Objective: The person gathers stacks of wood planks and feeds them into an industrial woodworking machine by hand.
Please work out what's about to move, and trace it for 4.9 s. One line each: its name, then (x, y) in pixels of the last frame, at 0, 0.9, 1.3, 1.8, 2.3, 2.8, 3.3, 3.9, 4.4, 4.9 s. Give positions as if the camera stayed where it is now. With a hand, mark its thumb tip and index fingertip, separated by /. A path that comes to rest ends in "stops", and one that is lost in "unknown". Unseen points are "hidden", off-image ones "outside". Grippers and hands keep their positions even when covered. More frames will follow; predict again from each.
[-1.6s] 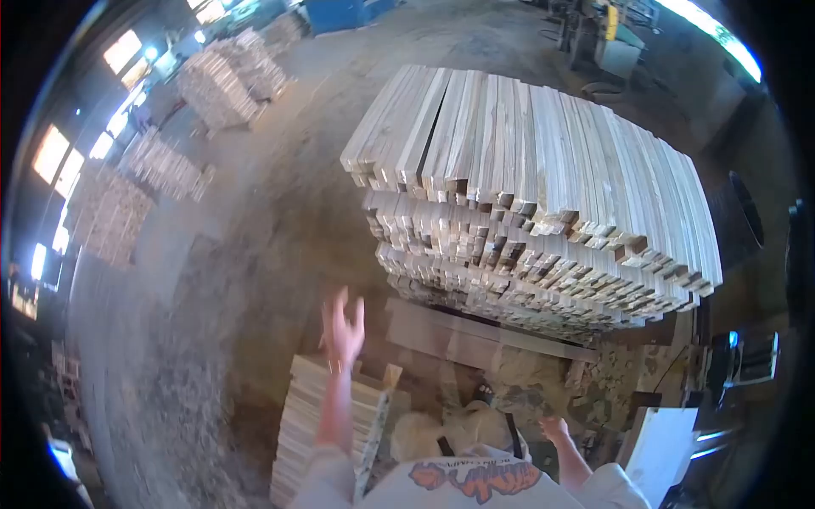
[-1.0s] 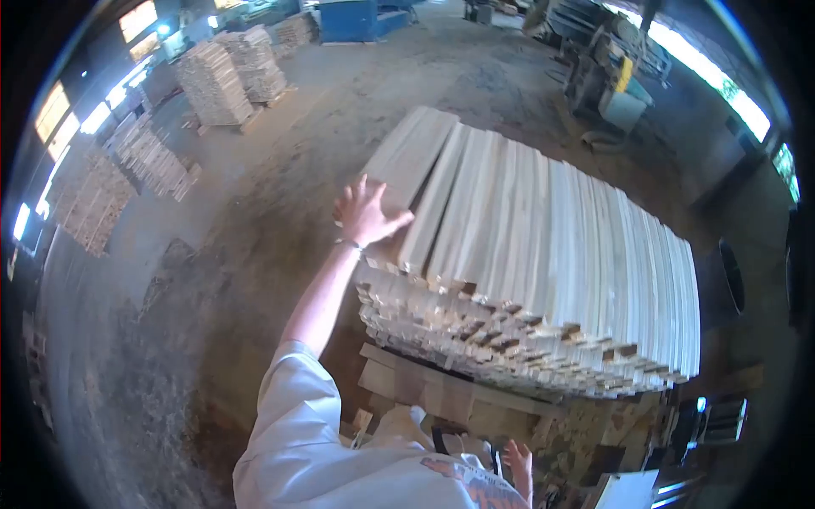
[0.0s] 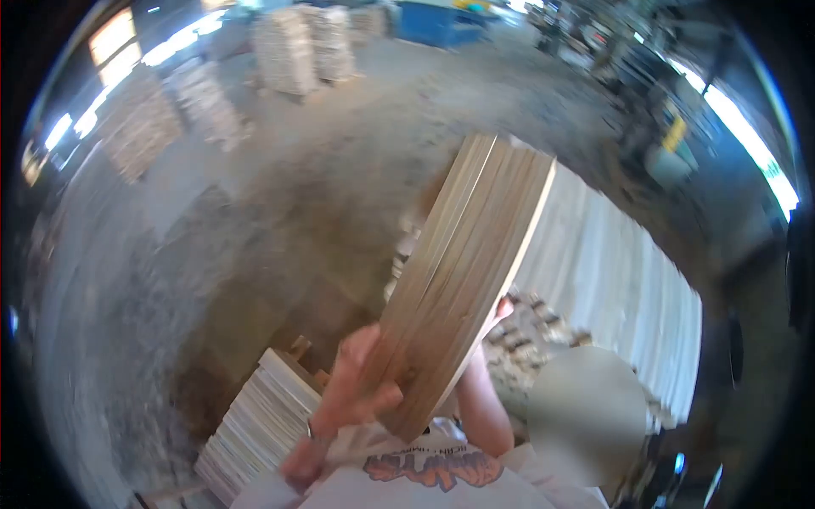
bundle of wood planks: (458, 280) (591, 504) (581, 498) (598, 508) outside outside outside outside outside outside
bundle of wood planks: (509, 201) (514, 195) (488, 231) (439, 285) (535, 359) (617, 484) outside outside stops
left hand: (402, 386)/(378, 329) (499, 242)/(483, 194) (499, 245)/(476, 192) (462, 317)/(444, 266) (514, 450)/(501, 407) outside/(598, 486) outside outside (602, 503)/(598, 500) (602, 505)/(599, 500)
right hand: (503, 311)/(470, 275) (575, 493)/(569, 480) (571, 507)/(565, 497) outside outside outside outside outside outside outside

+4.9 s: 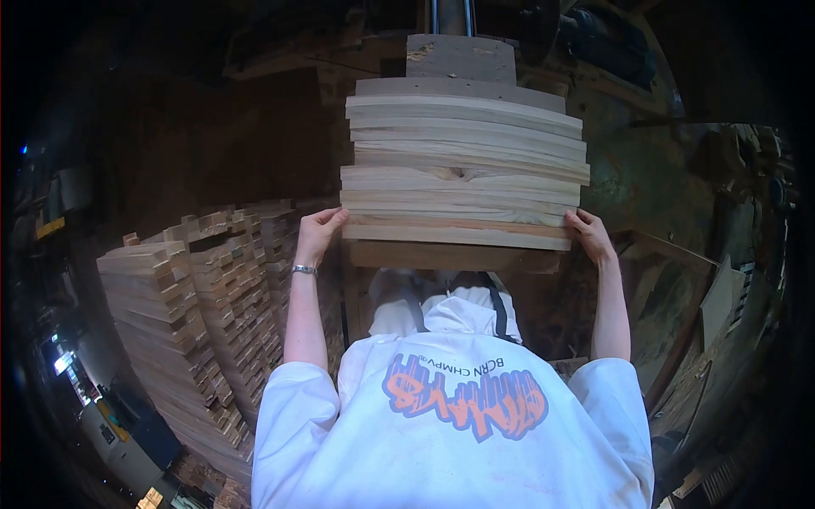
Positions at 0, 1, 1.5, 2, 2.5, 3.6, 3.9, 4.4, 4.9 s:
bundle of wood planks: (458, 207) (460, 208) (460, 206) (461, 206) (460, 207) (467, 182) (469, 118) (466, 79) (465, 49)
bundle of wood planks: (465, 134) (464, 137) (463, 137) (464, 138) (462, 138) (470, 117) (468, 60) (464, 30) (463, 8)
sliding wooden saw table: (461, 87) (461, 87) (461, 87) (461, 87) (461, 87) (470, 69) (468, 17) outside outside
left hand: (344, 212)/(344, 208) (343, 166)/(344, 166) (344, 144)/(344, 146) (342, 132)/(349, 134) (342, 117)/(346, 121) (482, 108)/(469, 82) (479, 51)/(468, 30) (476, 20)/(465, 2) outside
right hand: (567, 213)/(562, 211) (571, 169)/(565, 168) (572, 151)/(566, 153) (573, 147)/(563, 150) (570, 135)/(565, 138) (438, 219)/(461, 190) (444, 146)/(464, 120) (437, 112)/(461, 83) (439, 79)/(462, 54)

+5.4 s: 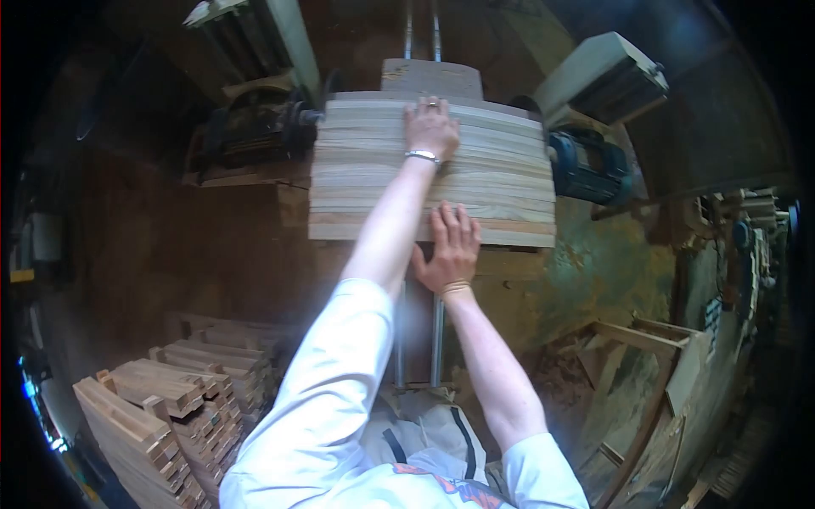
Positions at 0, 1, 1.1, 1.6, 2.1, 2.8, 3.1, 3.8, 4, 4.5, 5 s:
bundle of wood planks: (433, 204) (430, 135) (430, 129) (435, 98) (442, 147) (434, 388) (432, 419) (441, 416) (441, 416) (434, 431) outside
bundle of wood planks: (433, 134) (430, 82) (430, 77) (433, 54) (440, 90) (439, 322) (438, 356) (440, 342) (444, 357) outside outside
sliding wooden saw table: (433, 92) (431, 51) (431, 47) (431, 30) (434, 60) (435, 242) (422, 275) (422, 275) (422, 275) (422, 275) hidden
left hand: (456, 120)/(441, 100) (455, 70)/(440, 57) (454, 66)/(440, 54) (454, 44)/(439, 33) (458, 75)/(442, 63) (460, 308)/(455, 274) (458, 365)/(462, 326) (421, 376)/(461, 307) (432, 395)/(446, 315) outside outside
right hand: (412, 243)/(437, 210) (415, 169)/(437, 138) (416, 162)/(437, 131) (416, 125)/(438, 96) (415, 181)/(440, 148) (412, 419)/(433, 399) (525, 347)/(552, 334) (437, 452)/(446, 399) (446, 443)/(448, 394) (441, 440)/(411, 405) outside

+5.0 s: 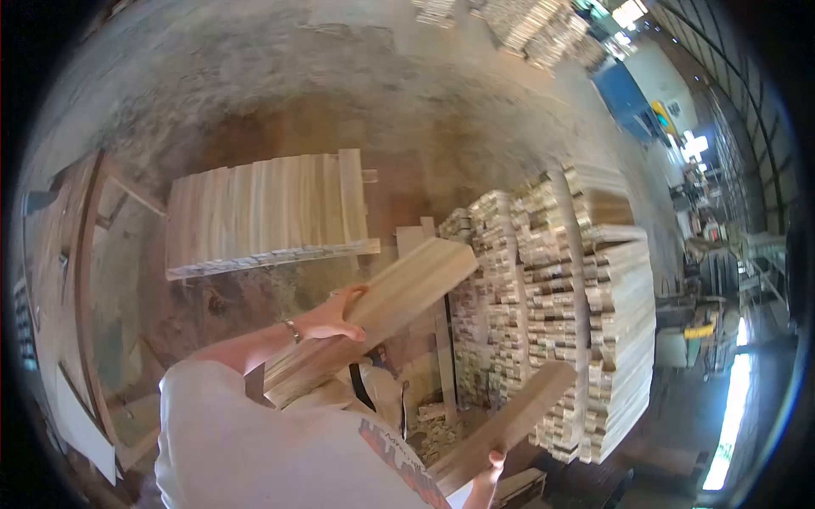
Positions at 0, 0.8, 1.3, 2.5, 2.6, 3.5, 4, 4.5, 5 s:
bundle of wood planks: (503, 430) (424, 195) (395, 202) (331, 196) (331, 196) (336, 195) stops
bundle of wood planks: (369, 318) (318, 180) (328, 173) (293, 173) (295, 174) (305, 183) (303, 196) stops
left hand: (363, 341)/(367, 288) (323, 211)/(290, 198) (337, 199)/(312, 181) (300, 201)/(271, 191) (301, 203)/(273, 189) (304, 232)/(278, 227) (312, 252)/(304, 254) (421, 256)/(418, 245) (630, 283)/(635, 272)
right hand: (490, 450)/(494, 441) (434, 212)/(430, 211) (399, 216)/(396, 220) (346, 162)/(356, 165) (346, 162)/(356, 165) (353, 221)/(363, 222) (523, 113)/(542, 101) (686, 437)/(696, 443) (684, 425)/(699, 408)

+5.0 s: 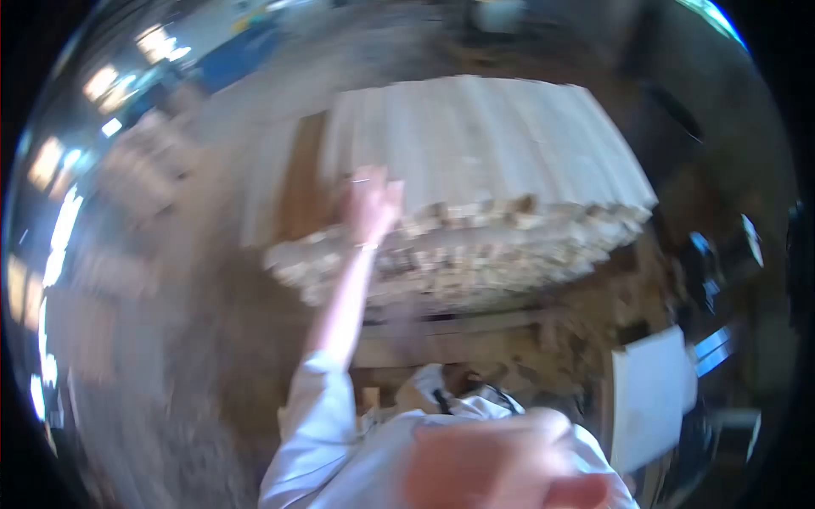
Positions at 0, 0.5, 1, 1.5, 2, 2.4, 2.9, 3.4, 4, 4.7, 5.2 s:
bundle of wood planks: (360, 155) (352, 200) (345, 254) (478, 235) (662, 321) (654, 334) (650, 349) (644, 385) (650, 408) (623, 415) (620, 413)
bundle of wood planks: (410, 146) (410, 146) (410, 146) (410, 146) (408, 140) (399, 144) (387, 167) (341, 279) (485, 323) (682, 390) (660, 399)

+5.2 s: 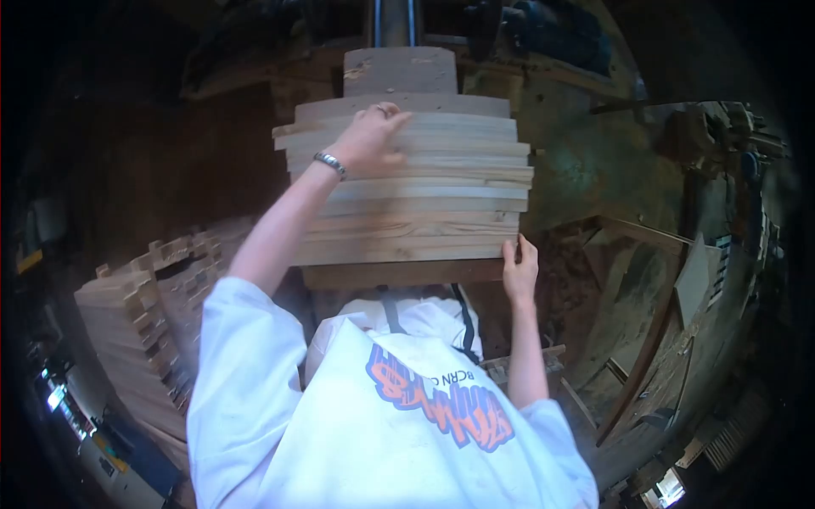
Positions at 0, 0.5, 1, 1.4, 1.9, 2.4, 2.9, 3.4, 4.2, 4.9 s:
left hand: (392, 160)/(403, 113) (289, 257)/(289, 249) (291, 255)/(291, 245) (292, 256)/(291, 244) (287, 252)/(292, 242) (286, 237)/(291, 233) (288, 235)/(293, 227) (284, 206)/(290, 204) (286, 195)/(291, 193) (285, 180)/(291, 174)
right hand: (512, 243)/(520, 241) (506, 239)/(510, 244) (516, 239)/(509, 235) (517, 242)/(511, 236) (518, 249)/(512, 240) (512, 222)/(509, 220) (512, 223)/(509, 218) (519, 195)/(514, 193) (516, 182)/(511, 180) (518, 167)/(512, 171)

